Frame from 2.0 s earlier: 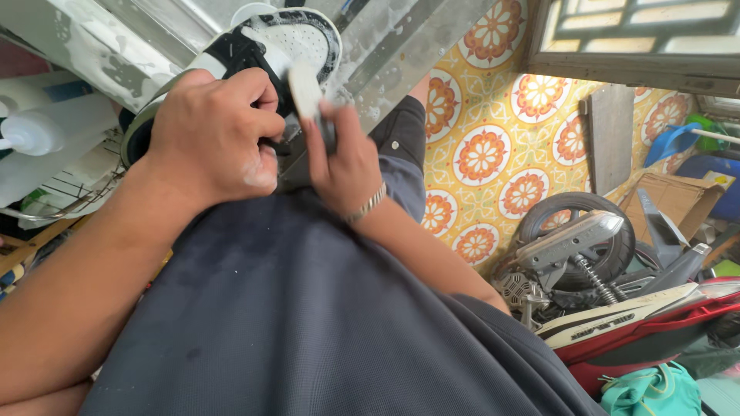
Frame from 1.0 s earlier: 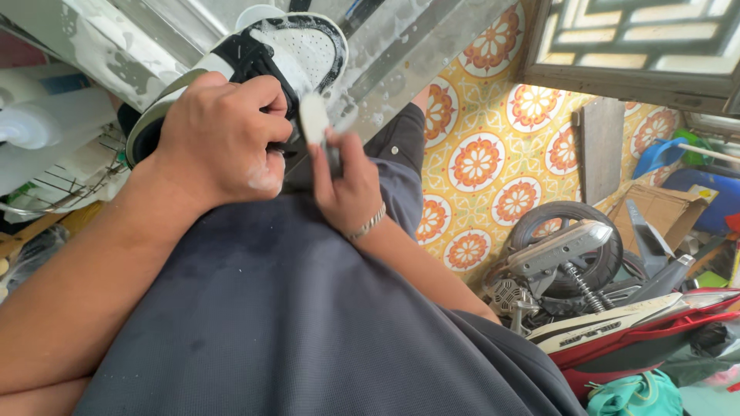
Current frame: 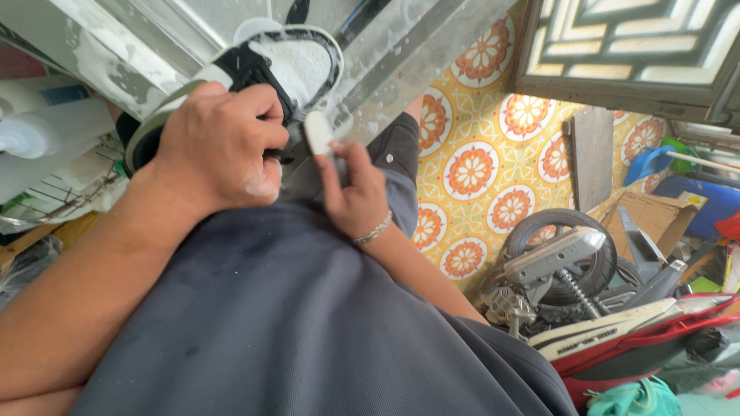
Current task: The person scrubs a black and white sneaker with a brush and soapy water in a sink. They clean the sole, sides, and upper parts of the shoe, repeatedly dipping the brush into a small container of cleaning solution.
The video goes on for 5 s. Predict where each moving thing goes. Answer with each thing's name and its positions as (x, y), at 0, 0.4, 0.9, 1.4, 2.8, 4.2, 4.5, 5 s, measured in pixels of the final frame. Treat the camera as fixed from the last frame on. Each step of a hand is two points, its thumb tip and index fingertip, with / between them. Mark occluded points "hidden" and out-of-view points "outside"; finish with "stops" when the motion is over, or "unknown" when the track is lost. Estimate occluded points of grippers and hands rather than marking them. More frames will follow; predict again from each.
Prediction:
black and white sneaker: (249, 79) (198, 69) (230, 112) (226, 132) (280, 161) (290, 164) (295, 165) (296, 170)
oval white brush with gray grip: (321, 141) (337, 96) (333, 52) (328, 3) (310, 132) (328, 140) (329, 141) (349, 152)
left hand: (268, 154)/(268, 152) (245, 142)/(240, 118) (225, 109)/(210, 64) (226, 94)/(201, 95) (272, 143)/(269, 156) (280, 156)/(276, 172) (283, 155)/(277, 173) (287, 160)/(281, 176)
right hand: (320, 158)/(333, 147) (333, 117)/(353, 105) (292, 81)/(302, 74) (345, 36)/outside (324, 148)/(329, 126) (334, 153)/(348, 133) (338, 151)/(356, 139) (351, 163)/(351, 146)

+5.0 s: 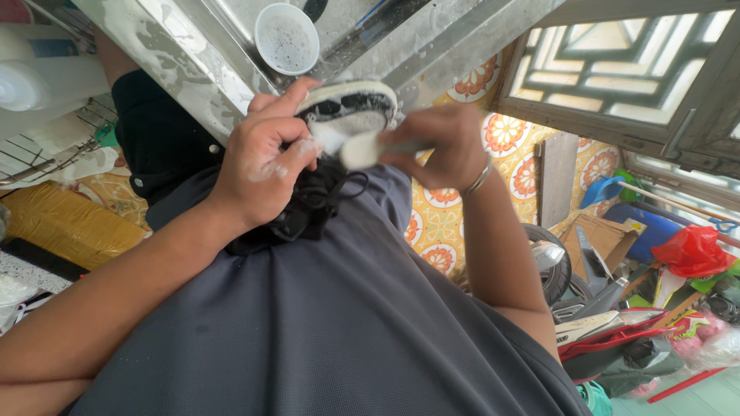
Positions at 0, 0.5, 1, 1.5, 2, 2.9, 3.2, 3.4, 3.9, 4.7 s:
black and white sneaker: (321, 159) (325, 148) (312, 166) (319, 163) (320, 153) (327, 151) (331, 149) (330, 159) (333, 148) (335, 150)
oval white brush with gray grip: (376, 147) (339, 168) (333, 161) (358, 131) (381, 120) (378, 145) (390, 149) (359, 145) (424, 131) (354, 135)
left hand: (315, 148)/(305, 164) (316, 144)/(303, 157) (318, 143)/(307, 155) (314, 144)/(300, 160) (339, 158)/(293, 112) (352, 163)/(306, 118) (355, 164)/(310, 115) (352, 161)/(309, 112) (349, 161)/(341, 108) (348, 173)/(338, 153)
right hand: (376, 158)/(380, 140) (356, 180)/(359, 163) (353, 165)/(350, 160) (367, 138)/(371, 119) (376, 128)/(397, 119) (372, 154)/(394, 143) (382, 155)/(403, 143) (362, 162)/(380, 150) (424, 142)/(433, 128) (361, 157)/(376, 145)

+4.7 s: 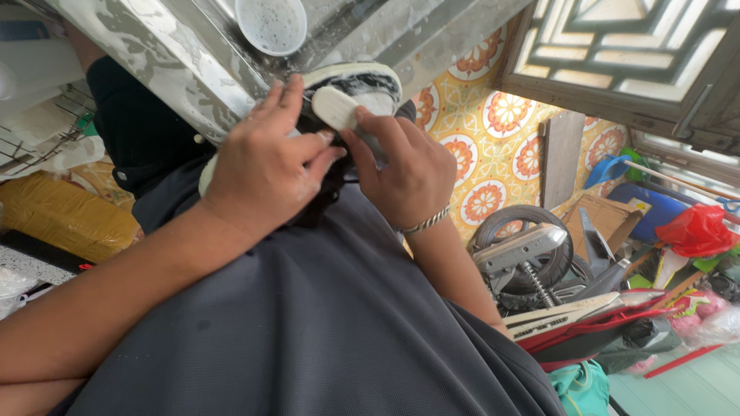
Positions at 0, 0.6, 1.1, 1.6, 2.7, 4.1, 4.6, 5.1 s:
black and white sneaker: (324, 133) (321, 135) (317, 130) (224, 83) (192, 39) (119, 37) (147, 59) (233, 55)
oval white brush with gray grip: (345, 117) (411, 113) (447, 85) (326, 9) outside stops
round pale blue scrub brush: hidden hidden hidden hidden outside hidden outside (317, 37)
left hand: (337, 157)/(327, 136) (332, 152)/(315, 137) (251, 169)/(318, 145) (194, 139)/(165, 160) (150, 146)/(171, 130) outside (148, 78)/(164, 67) (283, 103)/(305, 106)
right hand: (352, 140)/(367, 128) (404, 119)/(425, 109) (441, 106)/(453, 91) (299, 53)/(327, 14) outside (277, 59)/(269, 40) outside (320, 61)/(330, 27)

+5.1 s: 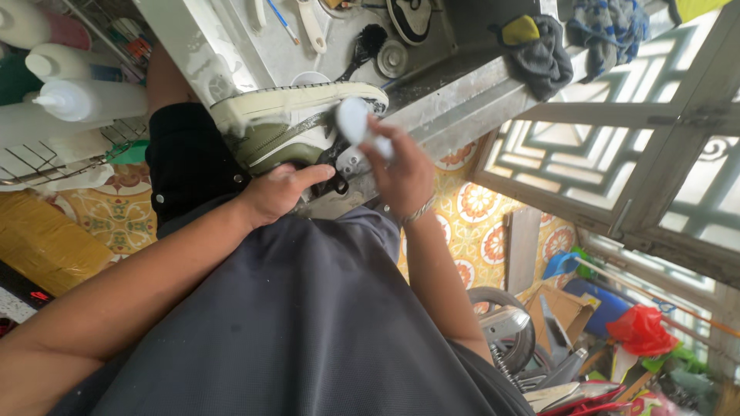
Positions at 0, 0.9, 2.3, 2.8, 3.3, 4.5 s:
black and white sneaker: (295, 129) (298, 123) (298, 130) (296, 121) (311, 119) (241, 78)
round pale blue scrub brush: (361, 127) (332, 152) (378, 117) (315, 149) (354, 144) hidden
left hand: (326, 169)/(340, 173) (330, 184)/(344, 168) (329, 174)/(337, 159) (330, 180)/(333, 147) (324, 164)/(337, 141) (164, 84)/(204, 82)
right hand: (362, 145)/(375, 124) (344, 177)/(355, 158) (375, 131)/(391, 110) (331, 182)/(341, 148) (358, 165)/(374, 145) (309, 106)/(304, 100)

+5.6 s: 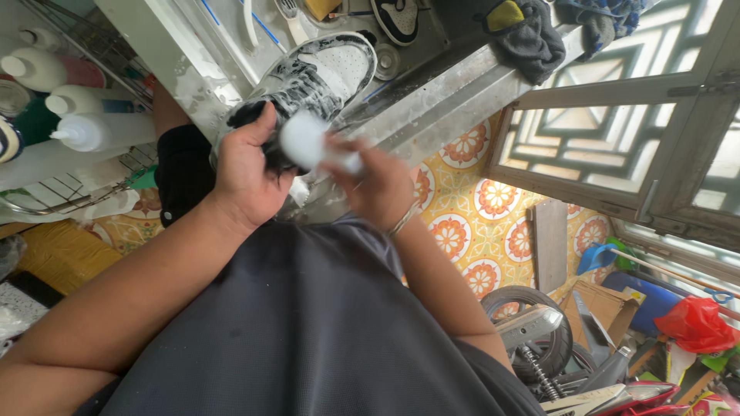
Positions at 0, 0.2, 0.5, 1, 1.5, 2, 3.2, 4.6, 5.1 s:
black and white sneaker: (298, 95) (294, 92) (292, 93) (289, 110) (293, 91) (307, 98) (311, 125) (318, 122) (312, 110)
round pale blue scrub brush: (314, 144) (300, 144) (308, 127) (317, 115) (299, 140) (356, 111) (355, 120) (333, 145) (356, 116)
left hand: (263, 106)/(289, 110) (260, 100)/(296, 109) (256, 104)/(292, 101) (172, 96)/(294, 91) (196, 87)/(293, 95) (203, 91)/(281, 89) (310, 183)/(311, 137) (325, 185)/(323, 136) (318, 190)/(307, 108)
right hand: (324, 169)/(333, 143) (314, 171)/(324, 146) (318, 152)/(329, 126) (319, 136)/(332, 108) (318, 168)/(326, 142) (355, 128)/(371, 111) (358, 138)/(372, 122) (340, 168)/(356, 150) (357, 130)/(370, 118)

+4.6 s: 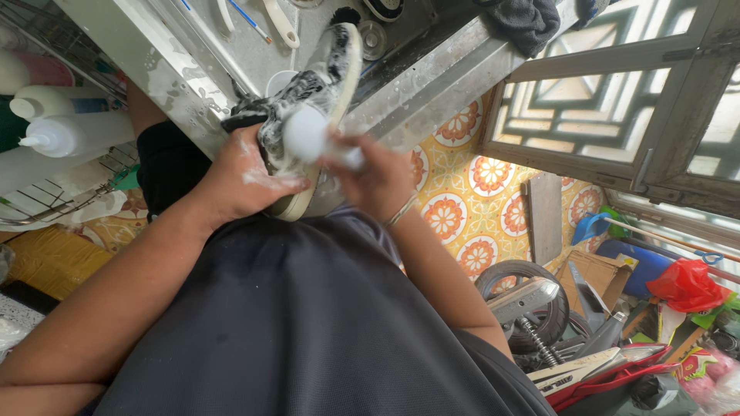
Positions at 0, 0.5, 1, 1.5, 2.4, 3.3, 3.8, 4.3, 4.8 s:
black and white sneaker: (298, 116) (291, 103) (289, 94) (302, 99) (299, 97) (310, 97) (259, 100) (212, 101) (207, 109)
round pale blue scrub brush: (316, 139) (338, 107) (291, 165) (325, 127) (356, 148) (393, 118) (286, 160) (281, 111) (257, 144)
left hand: (311, 181)/(305, 129) (304, 186)/(286, 101) (306, 185)/(283, 148) (315, 187)/(307, 141) (306, 195)/(304, 144) (327, 153)/(327, 117) (226, 104)/(250, 93) (144, 116)/(186, 86) (136, 127)/(175, 105)
right hand: (325, 162)/(340, 142) (340, 122)/(352, 107) (308, 186)/(318, 166) (333, 146)/(347, 125) (356, 163)/(368, 147) (386, 136)/(406, 123) (301, 177)/(317, 157) (286, 130)/(299, 110) (275, 163)/(283, 142)

